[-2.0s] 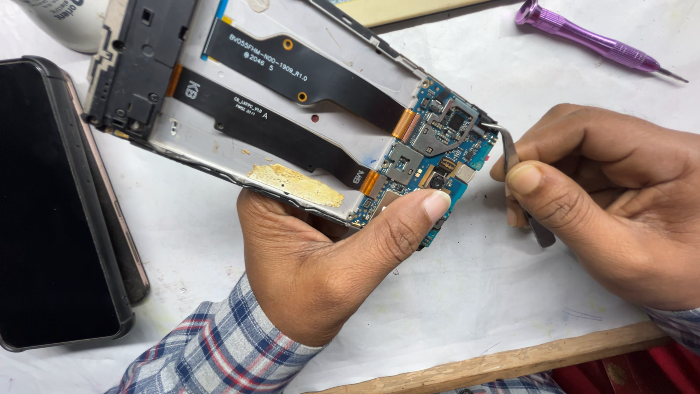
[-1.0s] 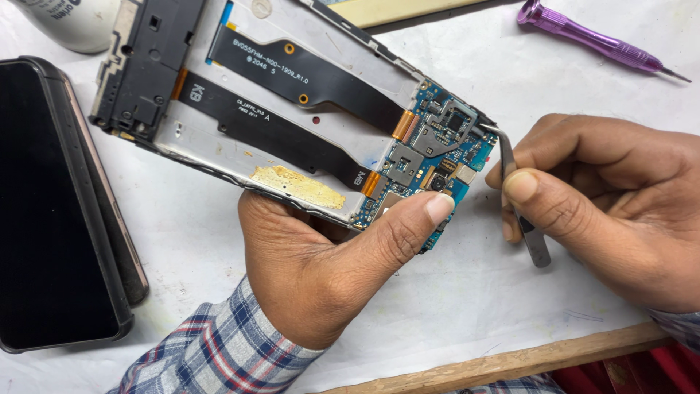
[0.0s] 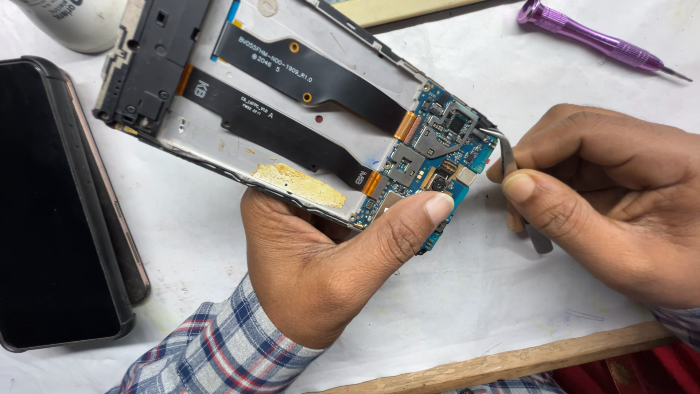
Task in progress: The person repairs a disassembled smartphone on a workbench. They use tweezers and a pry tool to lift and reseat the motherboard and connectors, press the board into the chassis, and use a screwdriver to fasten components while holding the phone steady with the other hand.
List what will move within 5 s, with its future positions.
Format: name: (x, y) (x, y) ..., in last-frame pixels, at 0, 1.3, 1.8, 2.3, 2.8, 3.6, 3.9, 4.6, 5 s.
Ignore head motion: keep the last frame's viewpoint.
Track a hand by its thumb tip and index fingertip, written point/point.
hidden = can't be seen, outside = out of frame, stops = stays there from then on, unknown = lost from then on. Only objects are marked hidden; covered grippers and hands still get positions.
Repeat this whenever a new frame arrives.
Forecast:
opened smartphone chassis with blue motherboard: (295, 115) (343, 92) (364, 89) (377, 96) (382, 96) (394, 86) stops
curved metal tweezers: (514, 184) (580, 141) (656, 69) (678, 105) (636, 167) (612, 149) (601, 146) (606, 145) (602, 150)
left hand: (438, 207)/(426, 169) (402, 198)/(402, 140) (397, 212)/(396, 108) (404, 215)/(392, 80) (451, 230)/(419, 143) (445, 228)/(418, 130) (441, 227)/(415, 126) stops
right hand: (515, 186)/(511, 192) (621, 143)/(616, 101) (688, 129)/(632, 62) outside/(641, 128) (679, 152)/(652, 124) (610, 160)/(574, 138) (588, 159)/(566, 131) (593, 153)/(561, 140) (590, 165)/(568, 136)

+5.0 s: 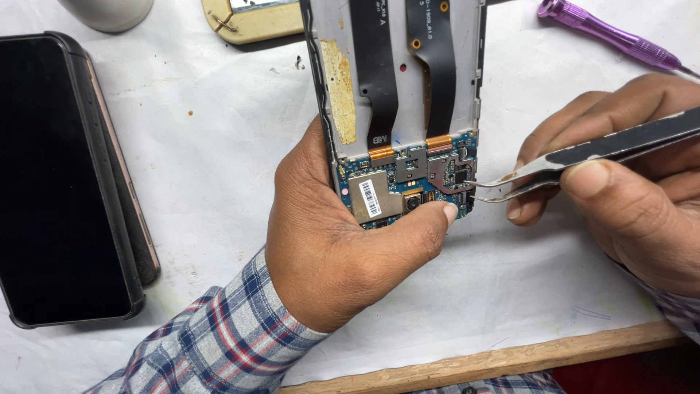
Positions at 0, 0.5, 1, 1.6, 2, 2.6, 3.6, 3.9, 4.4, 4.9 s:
opened smartphone chassis with blue motherboard: (401, 85) (402, 85) (400, 86) (400, 85) (407, 87) (407, 91) stops
curved metal tweezers: (593, 153) (594, 153) (593, 153) (592, 152) (626, 162) (535, 169) (533, 167) (533, 169) (530, 167) (538, 171)
left hand: (441, 215)/(416, 121) (441, 217)/(416, 121) (441, 217)/(416, 121) (442, 218)/(418, 120) (434, 205)/(409, 101) (433, 203)/(393, 96) (437, 211)/(398, 95) (433, 210)/(392, 96) (435, 205)/(391, 88) (436, 210)/(388, 87)
right hand: (581, 167)/(562, 140) (579, 163)/(560, 140) (577, 171)/(548, 153) (577, 174)/(547, 161) (612, 169)/(601, 156) (507, 210)/(493, 201) (504, 212)/(499, 209) stops

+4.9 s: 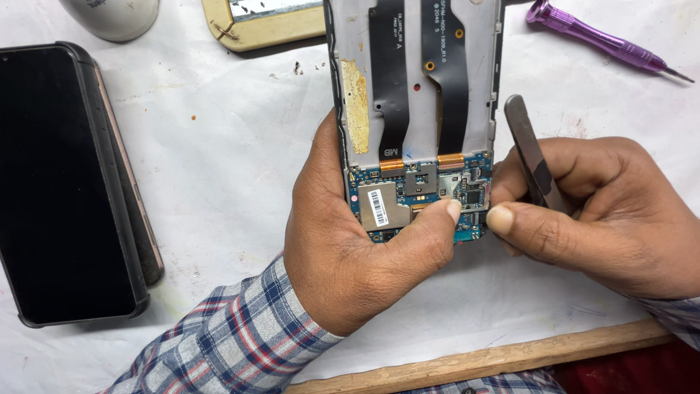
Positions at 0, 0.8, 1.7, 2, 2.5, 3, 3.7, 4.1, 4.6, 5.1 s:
opened smartphone chassis with blue motherboard: (417, 101) (416, 100) (412, 101) (404, 100) (388, 112) (387, 111) (395, 106) (506, 137) (546, 102) (591, 174)
curved metal tweezers: (540, 175) (537, 175) (527, 170) (525, 167) (521, 157) (518, 162) (537, 156) (594, 138) (652, 80) outside
left hand: (443, 215)/(395, 97) (442, 215)/(395, 98) (436, 220)/(397, 102) (425, 213)/(394, 108) (445, 217)/(422, 137) (443, 218)/(420, 139) (454, 216)/(423, 138) (470, 256)/(465, 200) (418, 161)/(417, 79) (455, 168)/(449, 84)
right hand: (506, 219)/(502, 210) (503, 221)/(501, 215) (493, 222)/(496, 208) (500, 210)/(492, 203) (503, 203)/(479, 177) (501, 210)/(472, 172) (528, 182)/(490, 187) (606, 96)/(531, 109) (653, 88)/(570, 73) (673, 82)/(622, 89)

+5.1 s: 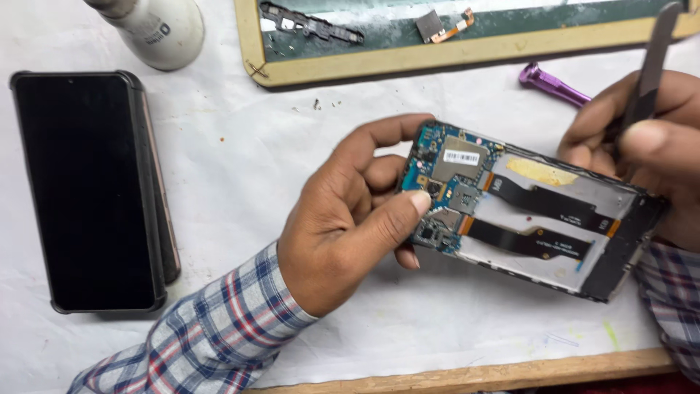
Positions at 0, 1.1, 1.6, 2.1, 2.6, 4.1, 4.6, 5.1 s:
opened smartphone chassis with blue motherboard: (530, 210) (491, 233) (480, 236) (475, 236) (472, 237) stops
curved metal tweezers: (645, 93) (559, 115) (546, 139) (552, 130) stops
purple precision screwdriver: (571, 95) (558, 80) (625, 60) stops
left hand: (416, 195)/(423, 120) (415, 272)/(434, 158) (410, 287)/(418, 171) (398, 253)/(413, 163) (391, 240)/(416, 160) (395, 184)/(391, 184) (408, 183)/(394, 178) (408, 182)/(397, 180)
right hand: (624, 133)/(585, 133) (553, 124)/(561, 105) (524, 147)/(527, 117) (512, 210)/(476, 186) (496, 211)/(463, 191) (486, 243)/(429, 209) (490, 250)/(440, 213) (498, 239)/(439, 212)

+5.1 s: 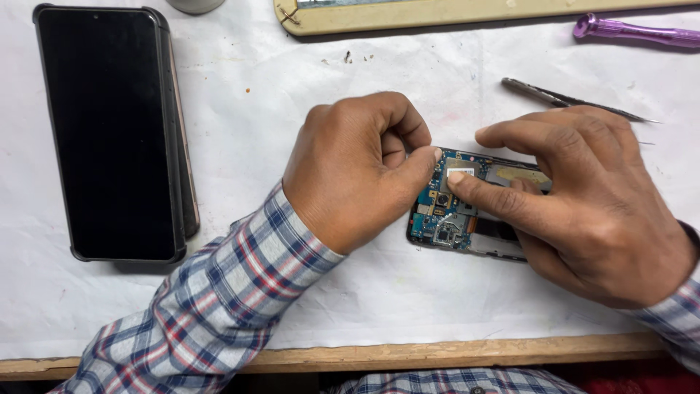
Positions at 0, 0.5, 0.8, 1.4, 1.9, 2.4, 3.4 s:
opened smartphone chassis with blue motherboard: (481, 213) (488, 218) (488, 217) (490, 217) (490, 213) (502, 213) (504, 223)
left hand: (429, 152)/(418, 150) (411, 197)/(414, 152) (413, 200)/(417, 145) (414, 213)/(416, 132) (411, 215)/(414, 131) (411, 194)/(404, 133) (417, 149)/(403, 117)
right hand: (511, 214)/(457, 183) (514, 208)/(457, 181) (517, 209)/(456, 181) (511, 210)/(453, 181) (511, 204)/(450, 171) (561, 143)/(534, 110) (574, 124)/(559, 90)

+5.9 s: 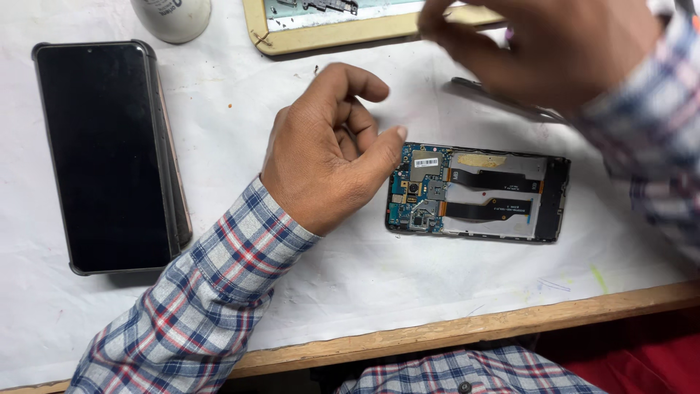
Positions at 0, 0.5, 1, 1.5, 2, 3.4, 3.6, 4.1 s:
fingerprint sensor with orange flex cable: hidden (447, 141) (462, 152) (463, 165) (464, 177) (474, 210) (467, 202) (466, 187)
left hand: (396, 136)/(380, 100) (426, 147)/(428, 157) (440, 167)/(446, 161) (456, 185)/(442, 170) (451, 173)/(439, 167) (431, 210)/(420, 155) (453, 220)/(439, 212) (458, 204)/(450, 200)
right hand: (441, 46)/(441, 33) (464, 161)/(460, 148) (481, 170)/(482, 152) (467, 188)/(460, 173) (487, 173)/(478, 145) (490, 205)/(482, 198) (494, 203)/(478, 184) (484, 195)/(479, 190)

